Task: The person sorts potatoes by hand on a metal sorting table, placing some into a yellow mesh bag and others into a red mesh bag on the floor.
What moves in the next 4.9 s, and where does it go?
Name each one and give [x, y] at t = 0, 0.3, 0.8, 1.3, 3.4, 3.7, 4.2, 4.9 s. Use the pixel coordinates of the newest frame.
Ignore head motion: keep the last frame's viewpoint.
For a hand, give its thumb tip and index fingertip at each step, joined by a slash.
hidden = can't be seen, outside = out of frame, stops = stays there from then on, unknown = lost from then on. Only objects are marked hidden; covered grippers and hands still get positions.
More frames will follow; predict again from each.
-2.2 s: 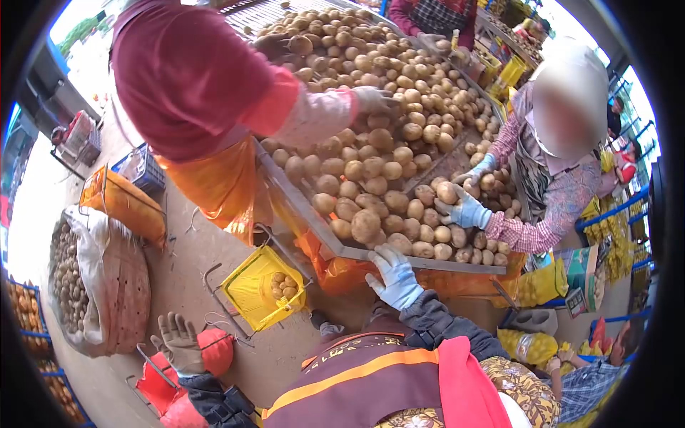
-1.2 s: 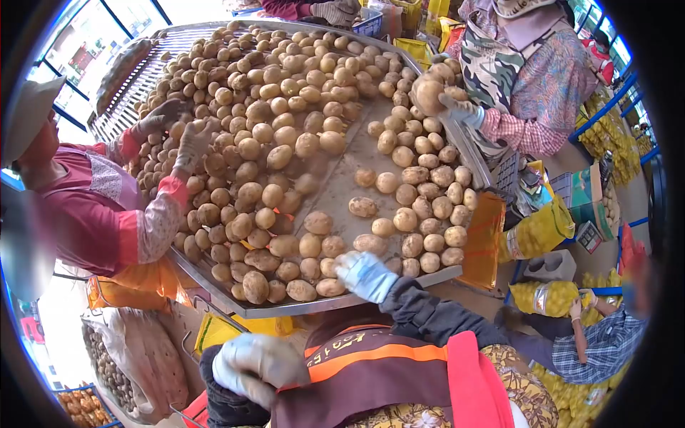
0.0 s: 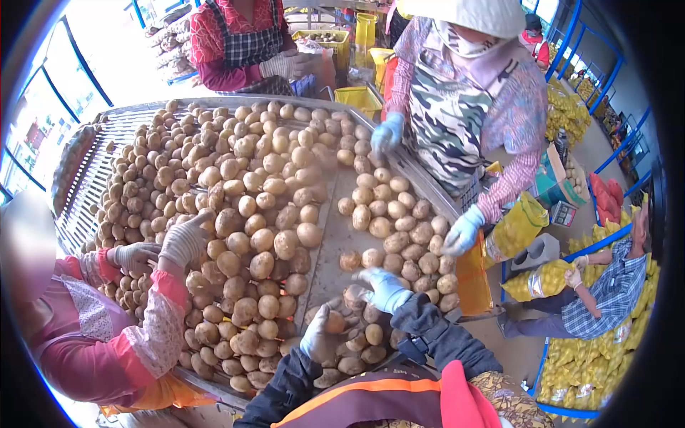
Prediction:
handful of pale potatoes: [333, 322] [323, 322] [322, 324] [313, 304] [343, 379] [292, 393] [282, 397] [300, 422]
left hand: [323, 304]/[341, 300] [314, 305]/[329, 309] [309, 303]/[327, 310] [304, 290]/[318, 281] [308, 362]/[353, 353] [257, 389]/[286, 368] [246, 394]/[271, 371] [268, 427]/[286, 398]
right hand: [354, 291]/[356, 274] [344, 271]/[350, 260] [380, 213]/[390, 206] [327, 212]/[331, 204] [379, 341]/[372, 319] [390, 341]/[381, 320] [354, 355]/[339, 341] [346, 348]/[343, 330]

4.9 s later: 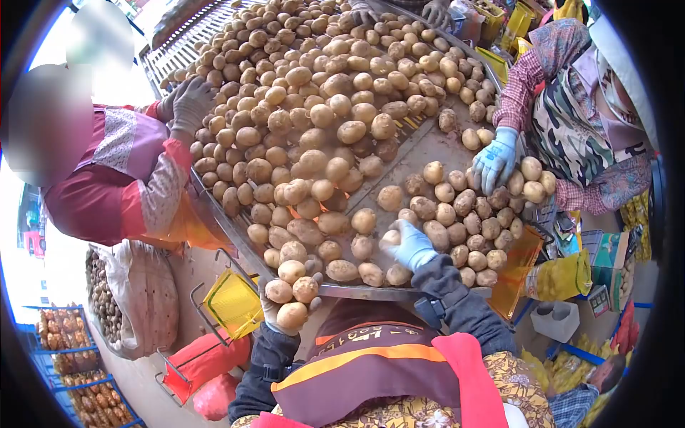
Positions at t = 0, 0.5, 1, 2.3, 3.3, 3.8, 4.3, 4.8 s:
handful of pale potatoes: [291, 293] [282, 299] [229, 308] [160, 390] hidden hidden hidden hidden
pair of brown potatoes: [392, 238] [331, 263] [292, 266] [236, 305] hidden hidden hidden hidden
large round potato: hidden hidden hidden hidden [271, 268] [296, 261] [301, 259] [323, 267]
left hand: [259, 279]/[296, 261] [244, 287]/[285, 269] [202, 297]/[229, 279] [163, 397]/[165, 381] [147, 356]/[147, 338] [291, 290]/[285, 260] [278, 249]/[308, 248] [301, 259]/[319, 253]
right hand: [382, 249]/[389, 232] [322, 263]/[334, 244] [286, 252]/[282, 245] [216, 286]/[225, 294] [265, 303]/[254, 287] [360, 275]/[362, 258] [330, 264]/[335, 241] [322, 242]/[316, 241]

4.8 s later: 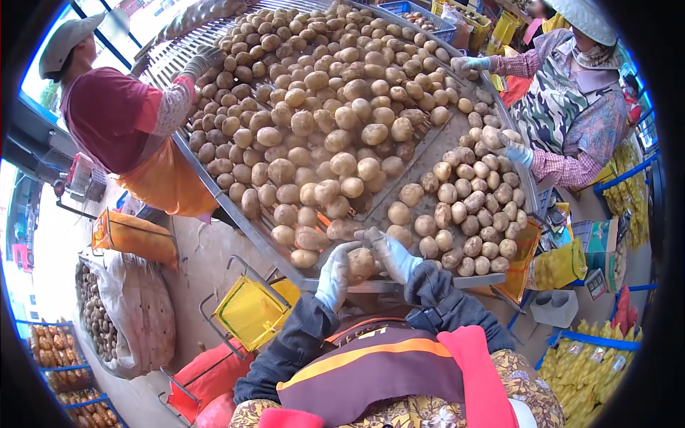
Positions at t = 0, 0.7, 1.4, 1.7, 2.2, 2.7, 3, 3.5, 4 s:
large round potato: [361, 262] [356, 274] [384, 256] [388, 252] hidden hidden hidden hidden hidden
pair of tan potatoes: hidden hidden hidden hidden [277, 293] [303, 310] [254, 317] hidden hidden
left hand: [346, 253]/[360, 247] [345, 257]/[354, 253] [286, 283]/[280, 270] [388, 274]/[381, 235] [258, 275]/[274, 278] [290, 297]/[299, 273] [248, 306]/[237, 299] [343, 274]/[327, 241] [378, 274]/[375, 246]
right hand: [364, 235]/[351, 237] [347, 270]/[347, 251] [391, 229]/[396, 216] [394, 229]/[383, 239] [382, 264]/[373, 250] [305, 275]/[311, 274] [297, 260]/[291, 240] [406, 269]/[401, 250] [452, 258]/[456, 239]

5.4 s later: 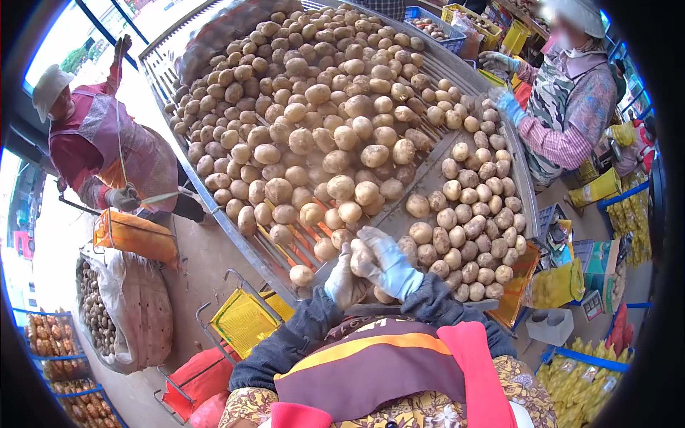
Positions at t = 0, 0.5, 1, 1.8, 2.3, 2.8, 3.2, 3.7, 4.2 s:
oblong brown potato: [363, 258] [361, 267] [512, 298] hidden hidden hidden hidden hidden hidden
round tan potato: hidden hidden hidden hidden hidden hidden hidden [379, 271] [343, 288]
left hand: [346, 243]/[372, 246] [349, 253]/[371, 264] [344, 230]/[359, 232] [319, 176]/[302, 145] [356, 175]/[352, 147] [365, 290]/[375, 257] [391, 281]/[403, 259] [390, 271]/[389, 251] [336, 255]/[352, 257]
right hand: [363, 256]/[360, 237] [375, 250]/[365, 247] [531, 297]/[521, 289] [354, 156]/[357, 125] [353, 160]/[360, 146] [426, 267]/[427, 244] [421, 258]/[420, 233] [387, 272]/[389, 254] [436, 231]/[433, 228]

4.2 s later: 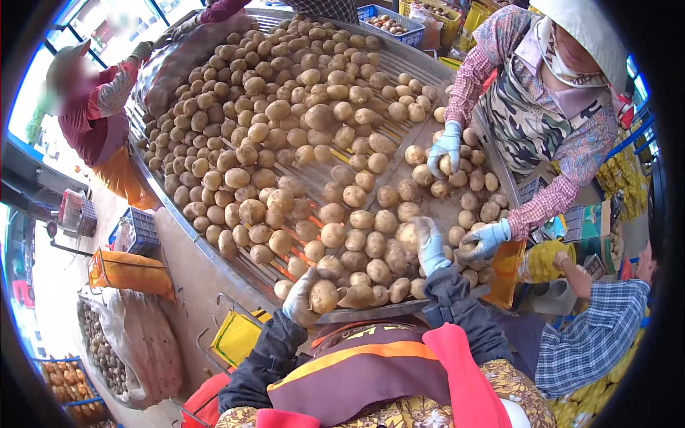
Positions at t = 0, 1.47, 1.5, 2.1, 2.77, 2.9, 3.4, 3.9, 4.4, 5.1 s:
pair of yellowish potatoes: hidden hidden hidden [333, 287] [333, 307] [272, 320] hidden hidden hidden hidden
left hand: [311, 266]/[327, 265] [337, 288]/[330, 257] [338, 287]/[332, 257] [319, 264]/[339, 269] [318, 291]/[337, 280] [258, 310]/[270, 292] [244, 317]/[221, 306] [359, 292]/[361, 261] [287, 230]/[264, 206] [310, 296]/[291, 254]
right hand: [409, 227]/[406, 225] [324, 244]/[323, 231] [323, 242]/[324, 230] [405, 270]/[405, 257] [360, 250]/[354, 247] [379, 227]/[379, 213] [397, 271]/[392, 240] [417, 286]/[415, 269] [333, 218]/[331, 191] [341, 267]/[333, 249]

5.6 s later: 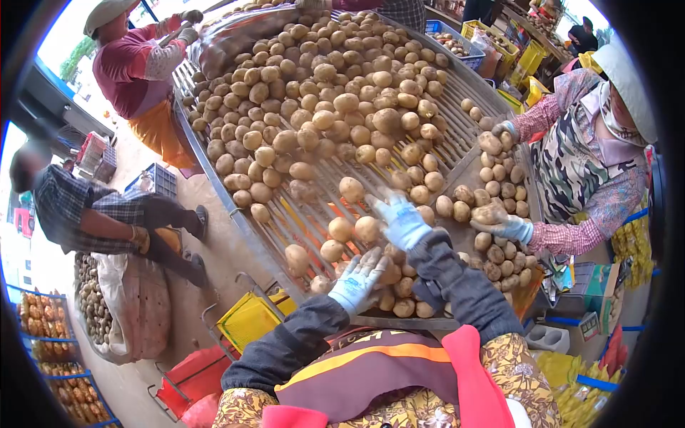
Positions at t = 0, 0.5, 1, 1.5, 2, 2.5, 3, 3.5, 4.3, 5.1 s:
oval pale potato: hidden [298, 251] [289, 270] [373, 316] hidden hidden hidden hidden hidden hidden
large rough brown potato: [390, 272] [390, 272] [385, 264] [392, 275] [388, 277] [392, 289] [396, 293] [359, 296] hidden hidden
left hand: [375, 295]/[382, 258] [275, 242]/[287, 234] [298, 252]/[299, 247] [385, 290]/[385, 262] [403, 306]/[388, 264] [405, 317]/[396, 275] [404, 325]/[404, 280] [371, 322]/[356, 281] [296, 306]/[263, 271] [371, 301]/[374, 289]
right hand: [379, 223]/[371, 200] [307, 220]/[305, 206] [368, 264]/[369, 244] [391, 297]/[397, 253] [416, 255]/[404, 251] [407, 261]/[400, 263] [417, 257]/[404, 262] [388, 259]/[379, 260] [293, 279]/[292, 250] [411, 308]/[407, 288]

